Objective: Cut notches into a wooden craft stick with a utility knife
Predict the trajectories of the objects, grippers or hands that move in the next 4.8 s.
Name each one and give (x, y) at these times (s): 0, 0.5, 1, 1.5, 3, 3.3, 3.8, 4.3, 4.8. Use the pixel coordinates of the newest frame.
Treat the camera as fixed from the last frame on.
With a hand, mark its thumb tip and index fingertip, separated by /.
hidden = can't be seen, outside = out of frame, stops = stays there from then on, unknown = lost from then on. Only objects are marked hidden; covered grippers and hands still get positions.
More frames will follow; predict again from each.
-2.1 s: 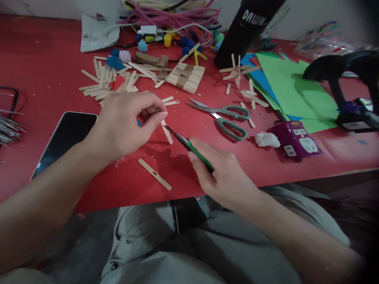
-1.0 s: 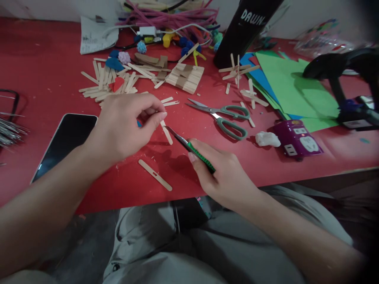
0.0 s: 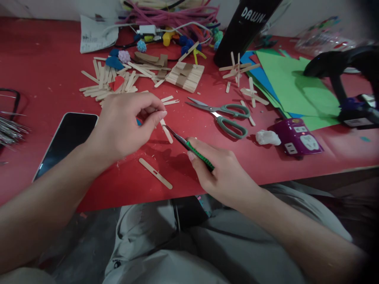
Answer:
right hand: (192, 154)/(184, 157) (193, 153)/(192, 160) (193, 154)/(187, 157) (193, 154)/(184, 155) (192, 154)/(183, 153) (191, 154)/(180, 152) (190, 154)/(180, 154) (189, 153)/(179, 154) (188, 154)/(177, 150)

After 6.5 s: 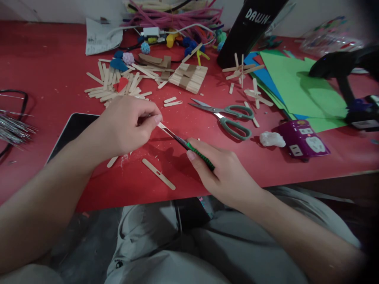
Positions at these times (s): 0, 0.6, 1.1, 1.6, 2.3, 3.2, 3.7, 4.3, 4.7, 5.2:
wooden craft stick: (164, 129) (166, 125) (178, 109) (188, 98) (162, 72) (148, 85) (152, 86) (220, 119) stops
green utility knife: (195, 151) (206, 143) (196, 152) stops
scissors with gray-green handles: (224, 116) (224, 116) (221, 112) (229, 116) (225, 122) (246, 140) (219, 161) (222, 169) (224, 169) (222, 166)
left hand: (158, 117)/(151, 129) (152, 120)/(140, 131) (161, 107)/(149, 126) (166, 101)/(160, 123) (158, 89)/(153, 78) (144, 102)/(141, 92) (129, 101)/(148, 127) (202, 151)/(179, 150) (204, 148)/(180, 152) (204, 151)/(181, 152)
right hand: (189, 153)/(185, 158) (199, 144)/(199, 153) (225, 123)/(219, 111) (229, 128)/(238, 111) (216, 123)/(207, 124) (222, 157)/(218, 140) (187, 181)/(213, 148) (192, 181)/(217, 154) stops

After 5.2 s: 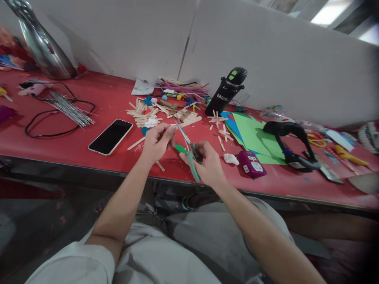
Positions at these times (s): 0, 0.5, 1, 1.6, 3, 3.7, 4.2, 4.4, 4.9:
left hand: (179, 127)/(173, 139) (178, 126)/(173, 140) (178, 127)/(173, 140) (178, 127)/(172, 141) (182, 133)/(172, 146) stops

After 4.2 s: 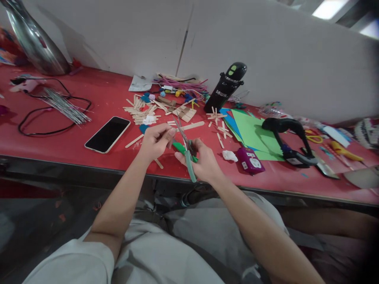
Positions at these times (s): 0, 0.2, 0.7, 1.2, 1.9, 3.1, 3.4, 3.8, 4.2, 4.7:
wooden craft stick: (189, 127) (190, 126) (188, 127) (189, 127) (190, 127) (188, 125) (186, 124) (174, 113) (180, 118) (186, 123)
scissors with gray-green handles: (187, 147) (186, 146) (186, 147) (186, 146) (186, 146) (186, 147) (186, 145) (184, 148) (200, 138) (190, 144)
left hand: (181, 129)/(171, 143) (180, 129)/(172, 144) (181, 129)/(171, 144) (180, 129)/(171, 144) (180, 130)/(171, 144) (178, 127)/(172, 142) (177, 124)/(171, 140) (167, 118)/(165, 134) (173, 121)/(170, 136) (178, 124)/(172, 139)
right hand: (174, 154)/(189, 152) (174, 152)/(188, 152) (174, 152)/(188, 154) (177, 154)/(188, 153) (174, 152)/(189, 152) (169, 158)/(188, 148) (170, 154)/(188, 146) (169, 156)/(186, 149) (184, 142)/(195, 144) (173, 153)/(189, 151)

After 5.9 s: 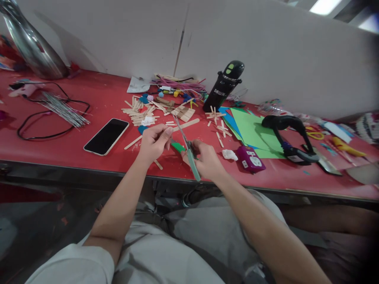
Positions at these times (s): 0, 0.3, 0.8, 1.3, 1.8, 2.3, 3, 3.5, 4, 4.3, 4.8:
right hand: (180, 154)/(190, 155) (179, 154)/(190, 156) (170, 158)/(188, 151) (172, 153)/(188, 153) (175, 153)/(186, 152) (175, 155)/(187, 154) (176, 155)/(188, 155) (177, 154)/(188, 156) (176, 155)/(188, 156) (175, 154)/(187, 156) (173, 154)/(186, 157)

